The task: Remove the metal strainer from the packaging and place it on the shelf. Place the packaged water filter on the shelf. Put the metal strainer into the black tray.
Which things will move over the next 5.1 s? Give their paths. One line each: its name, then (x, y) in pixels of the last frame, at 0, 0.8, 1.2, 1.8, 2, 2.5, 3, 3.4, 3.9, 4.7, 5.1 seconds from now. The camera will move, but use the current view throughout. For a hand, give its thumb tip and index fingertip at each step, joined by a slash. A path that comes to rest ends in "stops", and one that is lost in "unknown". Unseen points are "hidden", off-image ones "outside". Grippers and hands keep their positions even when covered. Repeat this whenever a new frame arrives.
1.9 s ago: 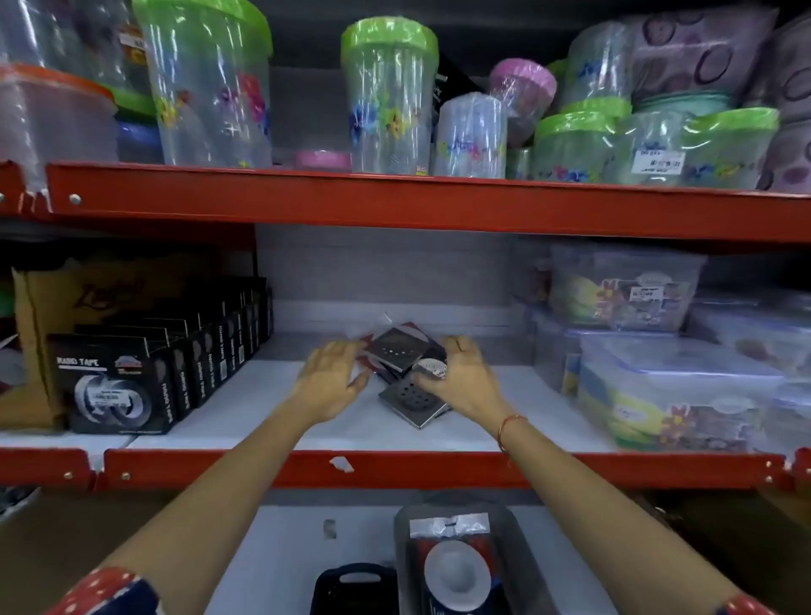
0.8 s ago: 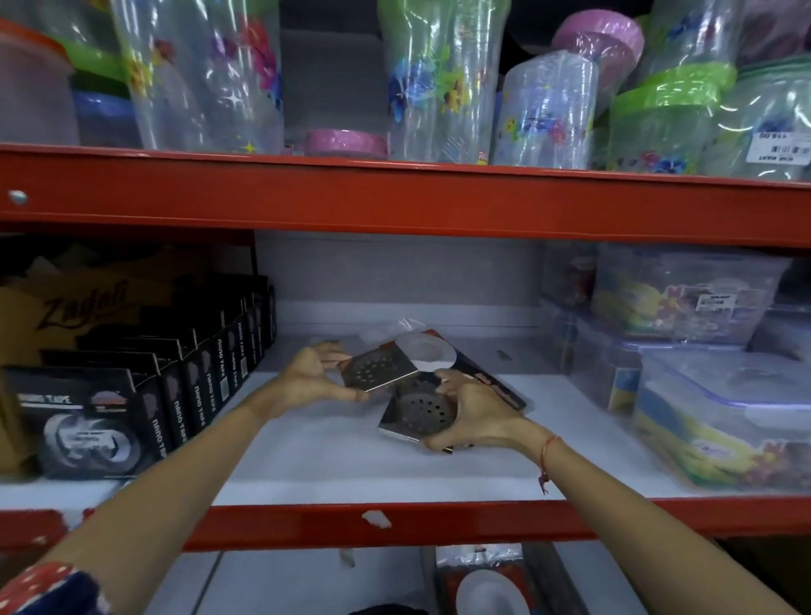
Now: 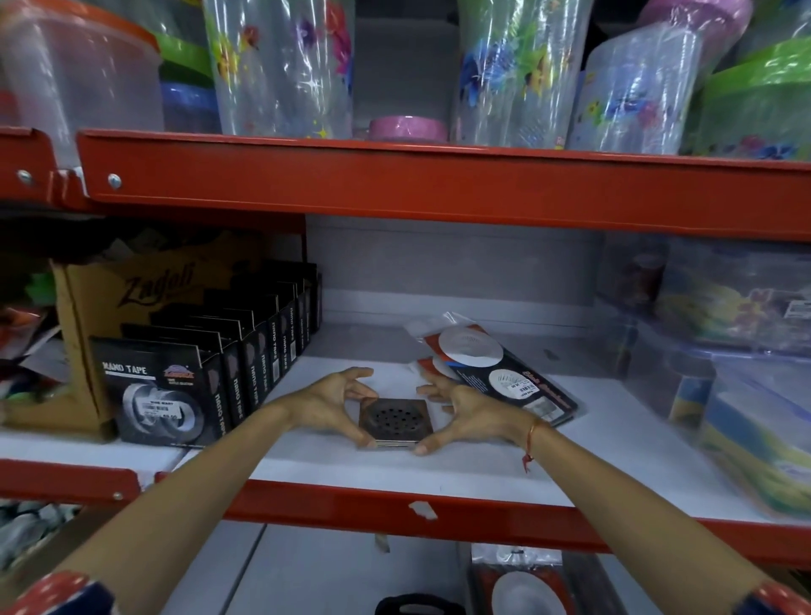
packaged white water filter: (494, 372) (488, 376) (495, 379) (508, 382) (530, 383) (549, 412) (565, 414) (567, 415) stops
packaged white water filter: hidden (490, 411) (480, 394) (586, 448) (586, 448) hidden hidden hidden hidden hidden hidden
left hand: (370, 453)/(372, 379) (406, 373)/(397, 361) (450, 388)/(441, 379) (463, 404)/(477, 390) (480, 412)/(487, 398) (494, 393)/(503, 400) (512, 349)/(532, 393) (471, 352)/(471, 384) (398, 405)/(393, 431) (343, 454)/(344, 432) (338, 454)/(342, 426)
right hand: (417, 457)/(419, 374) (463, 382)/(468, 362) (558, 377)/(555, 378) (553, 384)/(553, 373) (583, 391)/(579, 384) (599, 408)/(603, 413) (602, 362)/(594, 394) (596, 349)/(591, 375) (501, 407)/(513, 380) (398, 454)/(412, 402) (395, 449)/(416, 398)

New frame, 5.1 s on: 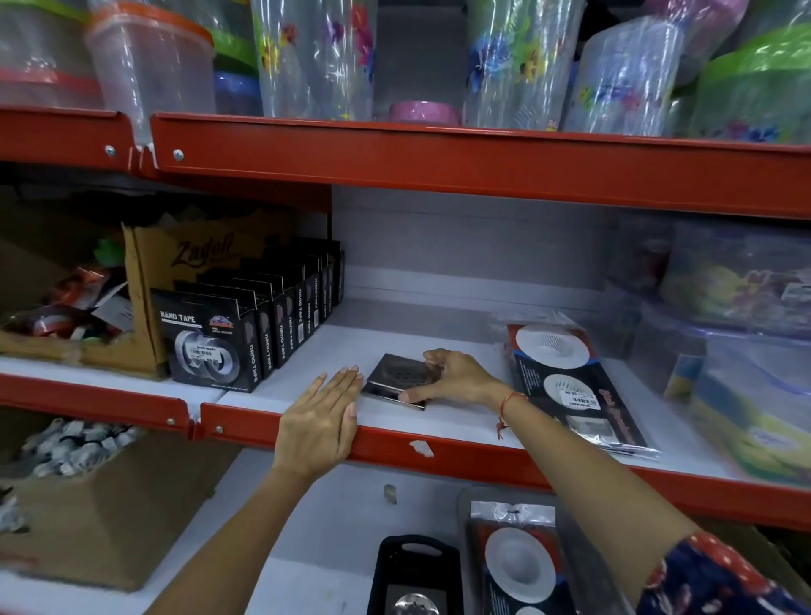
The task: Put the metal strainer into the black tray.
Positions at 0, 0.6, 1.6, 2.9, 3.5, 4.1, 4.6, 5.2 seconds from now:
square metal strainer: (402, 378) (427, 460) (409, 608) outside stops
square metal strainer: hidden (400, 387) (400, 387) (400, 387) (399, 384) (403, 381) (421, 462) (418, 588)
right hand: (402, 399)/(424, 361) (437, 520)/(439, 414) outside/(430, 586) (401, 557)/(399, 501) (407, 395)/(414, 363) (404, 404)/(425, 381) (440, 525)/(443, 414) outside/(428, 534)

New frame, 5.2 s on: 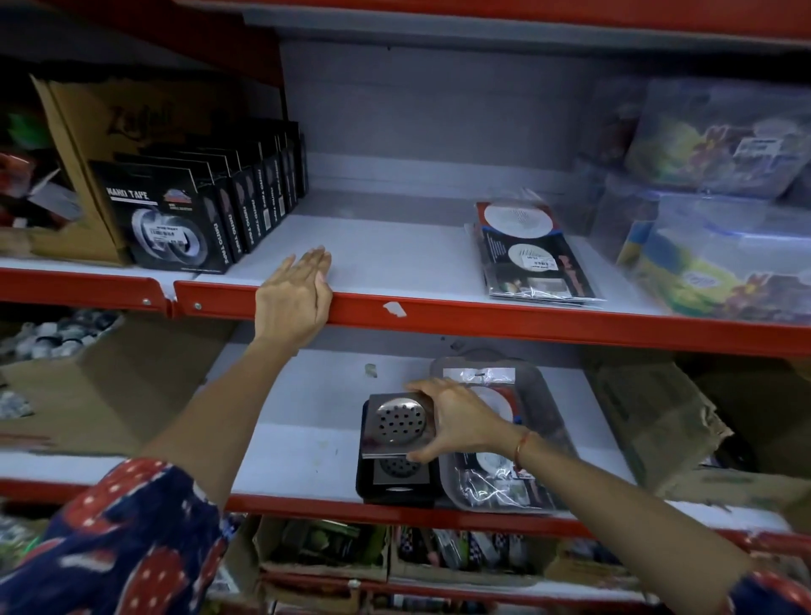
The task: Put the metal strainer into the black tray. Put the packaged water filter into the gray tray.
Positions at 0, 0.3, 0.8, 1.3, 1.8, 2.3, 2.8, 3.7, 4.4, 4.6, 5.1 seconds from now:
square metal strainer: (398, 424) (399, 447) (394, 458) stops
packaged white water filter: (530, 250) (530, 250) (530, 250) (530, 250) (530, 250) (521, 254) (538, 267) (514, 463) (484, 441) (484, 439) (484, 449)
left hand: (319, 272)/(321, 256) (314, 269)/(324, 249) (316, 268)/(326, 246) (353, 273)/(350, 253) (459, 245)/(462, 227) (491, 242)/(484, 246) (509, 258)/(494, 249) (500, 499)/(486, 476) (466, 450)/(473, 442) (481, 436)/(482, 424) (521, 274)/(535, 273)
right hand: (407, 455)/(405, 383) (413, 476)/(402, 410) (406, 478)/(395, 415) (416, 373)/(408, 343) (566, 239)/(560, 237) (575, 253)/(574, 248) (617, 279)/(616, 259) (616, 533)/(603, 505) (558, 451)/(544, 449) (556, 443)/(543, 414) (579, 284)/(571, 277)

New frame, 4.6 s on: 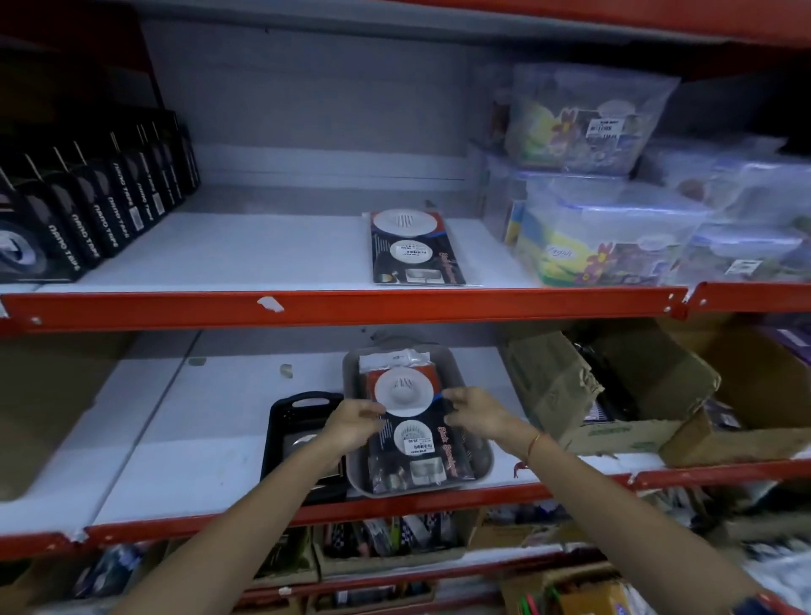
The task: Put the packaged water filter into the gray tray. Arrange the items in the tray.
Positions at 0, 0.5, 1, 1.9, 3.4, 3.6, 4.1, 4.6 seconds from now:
packaged white water filter: (412, 246) (412, 246) (410, 247) (447, 389) (407, 423) stops
left hand: (381, 423)/(385, 411) (392, 259)/(405, 257) (369, 248)/(364, 241) (390, 403)/(378, 365) (330, 416)/(336, 416) (279, 407)/(283, 430) (249, 390)/(284, 439) (255, 387)/(269, 440)
right hand: (452, 419)/(443, 393) (451, 265)/(442, 259) (460, 251)/(466, 240) (527, 408)/(517, 373) (433, 404)/(424, 388) (355, 408)/(347, 398) (320, 435)/(309, 434) (309, 422)/(306, 426)

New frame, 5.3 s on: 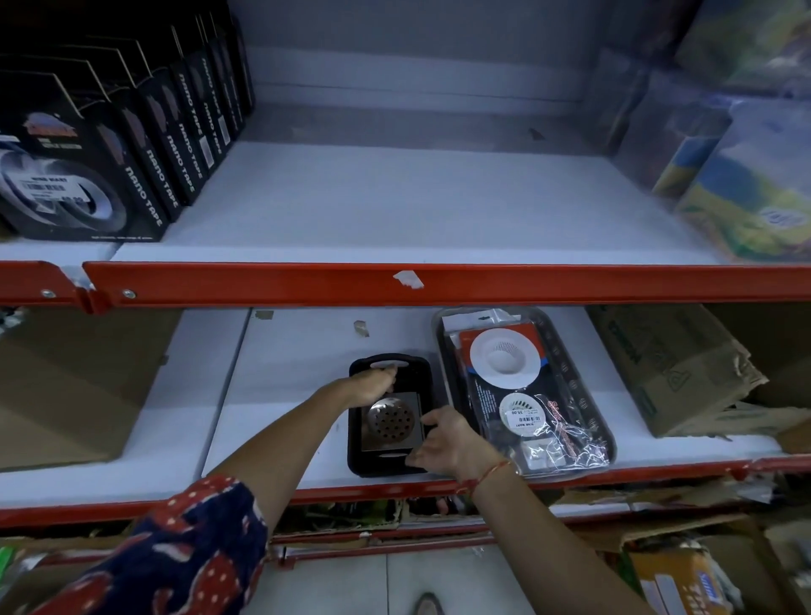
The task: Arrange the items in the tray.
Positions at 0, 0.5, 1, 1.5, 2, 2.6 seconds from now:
square metal strainer: (390, 422) (399, 419) (401, 422) (435, 429) stops
packaged white water filter: (518, 398) (518, 398) (518, 398) (518, 400) (517, 390) (535, 396)
left hand: (392, 366)/(405, 387) (398, 365)/(407, 379) (396, 349)/(411, 367) (482, 353)/(486, 367) (482, 353)/(479, 356) (434, 438)/(434, 426)
right hand: (417, 425)/(428, 441) (421, 429)/(413, 426) (434, 416)/(432, 415) (560, 383)/(561, 381) (556, 385)/(549, 377) (506, 456)/(494, 443)

